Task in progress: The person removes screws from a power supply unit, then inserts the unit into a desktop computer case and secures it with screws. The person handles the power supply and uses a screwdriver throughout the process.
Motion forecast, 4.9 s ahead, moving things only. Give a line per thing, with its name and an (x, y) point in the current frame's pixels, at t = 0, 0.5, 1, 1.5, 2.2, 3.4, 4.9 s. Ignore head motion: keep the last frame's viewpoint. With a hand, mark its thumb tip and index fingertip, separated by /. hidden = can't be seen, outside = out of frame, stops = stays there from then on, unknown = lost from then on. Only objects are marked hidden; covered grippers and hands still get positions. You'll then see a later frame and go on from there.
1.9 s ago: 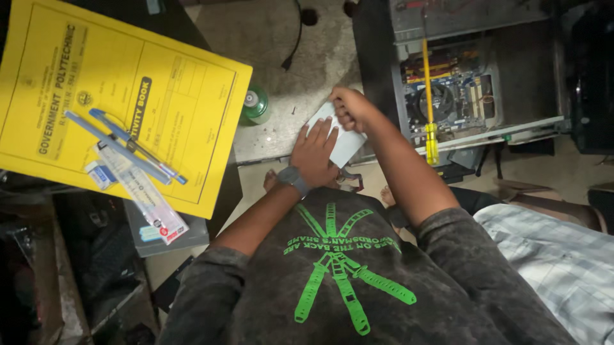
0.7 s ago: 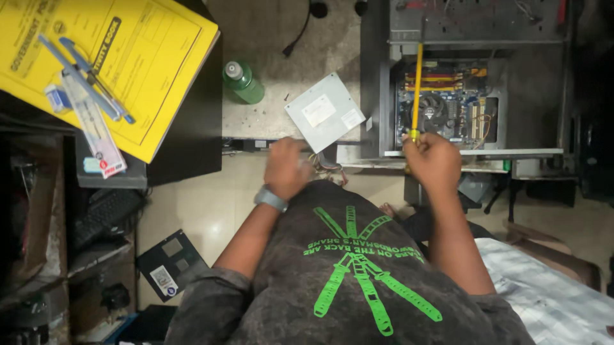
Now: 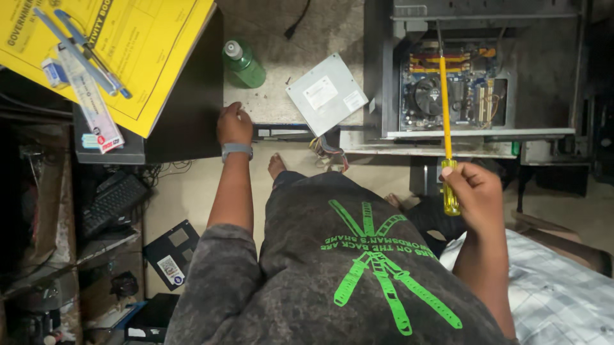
long yellow screwdriver: (446, 125) (445, 136) (343, 161) (345, 163) (344, 165) (391, 139) (399, 62)
left hand: (241, 109)/(240, 102) (244, 105)/(244, 104) (264, 116)/(267, 108) (258, 118)/(261, 107) (264, 120)/(267, 113) (286, 120)/(283, 110) (314, 117)/(310, 77)
right hand: (447, 172)/(445, 180) (445, 186)/(446, 196) (389, 201)/(389, 193) (391, 204)/(389, 197) (397, 198)/(387, 205) (412, 164)/(428, 152) (390, 65)/(420, 53)

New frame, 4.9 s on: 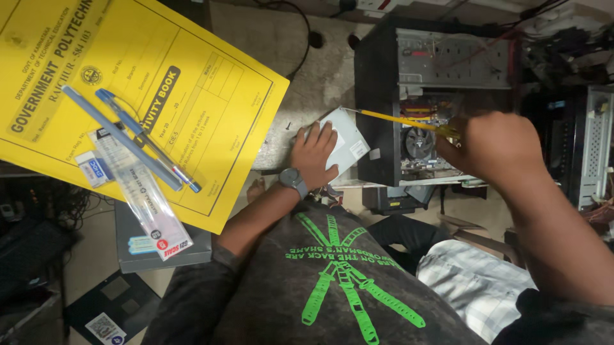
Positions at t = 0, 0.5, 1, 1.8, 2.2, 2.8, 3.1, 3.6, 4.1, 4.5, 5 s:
long yellow screwdriver: (408, 122) (407, 124) (407, 115) (393, 87) (390, 92) (387, 100) (389, 92) (393, 93) (383, 91) (386, 90) (389, 84)
right hand: (439, 143)/(459, 135) (440, 146)/(458, 136) (445, 121)/(457, 111) (427, 78)/(440, 66) (426, 87)/(430, 65) (427, 105)/(439, 91) (439, 92)/(443, 77) (443, 88)/(447, 68) (410, 91)/(421, 67) (422, 72)/(446, 64) (431, 74)/(430, 57)

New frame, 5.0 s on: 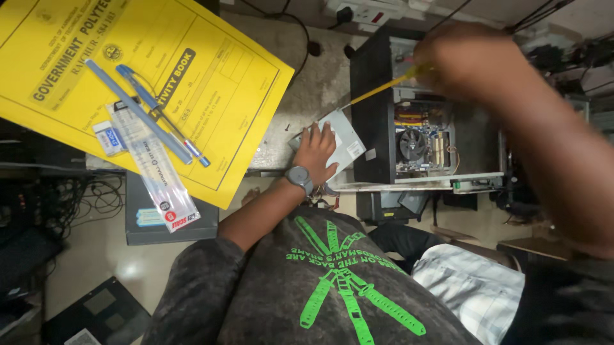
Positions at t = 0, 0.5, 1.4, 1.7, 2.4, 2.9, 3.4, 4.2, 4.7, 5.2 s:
long yellow screwdriver: (388, 85) (383, 94) (402, 68) (417, 66) hidden hidden hidden hidden hidden hidden
left hand: (336, 165)/(331, 131) (334, 164)/(330, 131) (413, 88)/(418, 66) (416, 96)/(415, 66) (415, 91)/(401, 69) (399, 83)/(392, 67) (397, 94)/(395, 78) (385, 95)/(385, 69) (378, 86)/(370, 75) (391, 88)/(389, 64)
right hand: (427, 76)/(426, 61) (413, 82)/(432, 70) (408, 88)/(407, 67) (417, 92)/(417, 83) (400, 70)/(397, 75) (449, 20)/(426, 34) (393, 90)/(413, 92) (385, 79)/(399, 92) (422, 37)/(408, 44) (414, 17)/(404, 20)

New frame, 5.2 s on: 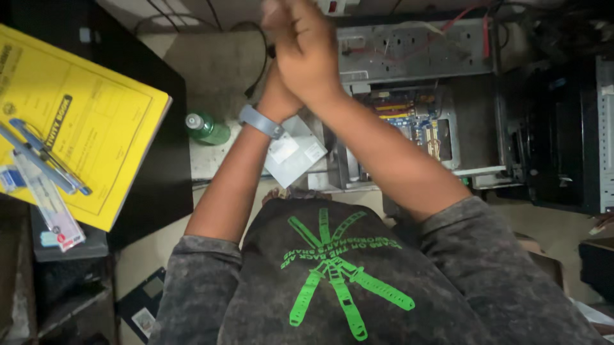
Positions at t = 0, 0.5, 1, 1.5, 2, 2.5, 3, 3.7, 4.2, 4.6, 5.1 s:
long yellow screwdriver: hidden hidden hidden (348, 114) (374, 193) (339, 218) (325, 224) (311, 212) (307, 213) (308, 211) (303, 208)
left hand: (323, 78)/(317, 53) (311, 74)/(298, 48) (317, 72)/(301, 41) (250, 157)/(248, 154) (240, 176)/(236, 173) (229, 158)/(229, 157) (248, 171)/(251, 163) (245, 175)/(251, 168) (250, 178)/(256, 170) (251, 179)/(256, 172) (241, 173)/(240, 165)
right hand: (268, 9)/(266, 14) (246, 73)/(253, 65) (246, 32)/(266, 58) (440, 93)/(429, 117) (501, 213)/(467, 217) (434, 235)/(413, 240) (430, 269)/(409, 269) (479, 283)/(421, 273) (470, 281)/(414, 272) (472, 275)/(420, 268) (450, 263)/(408, 260)

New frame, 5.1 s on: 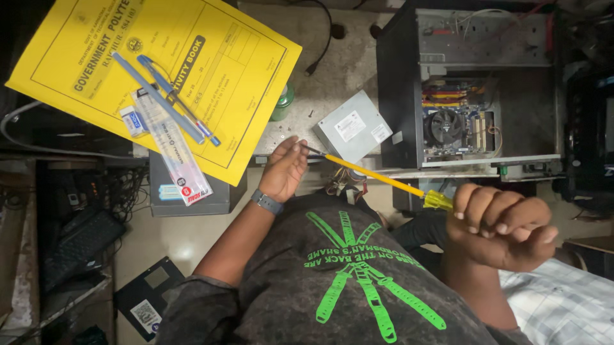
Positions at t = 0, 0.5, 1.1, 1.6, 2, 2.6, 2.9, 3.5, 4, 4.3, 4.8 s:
long yellow screwdriver: (386, 179) (388, 178) (412, 157) (417, 162) (418, 172) (425, 166) (426, 166) (427, 196) (411, 246) (402, 252) (384, 286)
left hand: (296, 149)/(296, 140) (297, 148)/(298, 139) (305, 148)/(309, 140) (272, 162)/(275, 162) (265, 186)/(269, 186) (247, 212)/(246, 219) (233, 223)/(231, 230) (258, 214)/(257, 214) (278, 214)/(276, 214) (278, 218)/(276, 219) (273, 220)/(273, 221)
right hand: (561, 232)/(509, 230) (569, 226)/(514, 229) (582, 218)/(526, 222) (576, 210)/(526, 210) (571, 219)/(527, 215) (578, 227)/(532, 214) (579, 228)/(532, 216) (499, 233)/(475, 239) (404, 238)/(406, 250) (405, 230)/(404, 244) (381, 254)/(380, 264)

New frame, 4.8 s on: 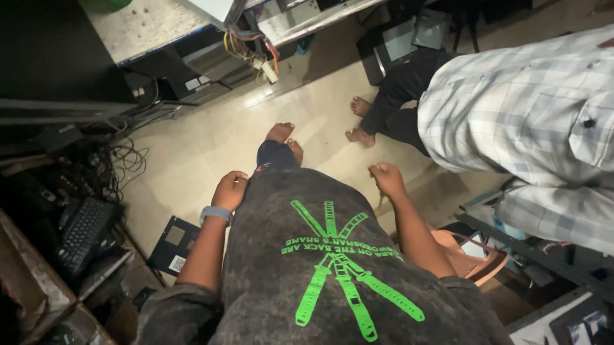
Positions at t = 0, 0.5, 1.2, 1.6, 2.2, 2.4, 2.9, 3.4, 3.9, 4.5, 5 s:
long yellow screwdriver: (381, 196) (398, 250) (390, 239) (385, 199) (379, 163) (377, 159) (379, 143) hidden hidden hidden hidden
left hand: (244, 179)/(245, 178) (244, 176)/(241, 177) (240, 171)/(240, 173) (226, 174)/(225, 180) (233, 133)/(237, 134) (236, 140)/(239, 140) (226, 140)/(230, 139) (246, 155)/(249, 156) (252, 155)/(253, 159) (252, 155)/(256, 158) (241, 161)/(245, 165)
right hand: (370, 166)/(372, 176) (391, 214)/(391, 220) (381, 200)/(381, 210) (377, 167)/(377, 177) (372, 131)/(371, 142) (369, 126)/(368, 136) (373, 111)/(377, 124) (380, 118)/(380, 126) (379, 111)/(385, 123) (376, 109)/(381, 121) (374, 108)/(377, 116)

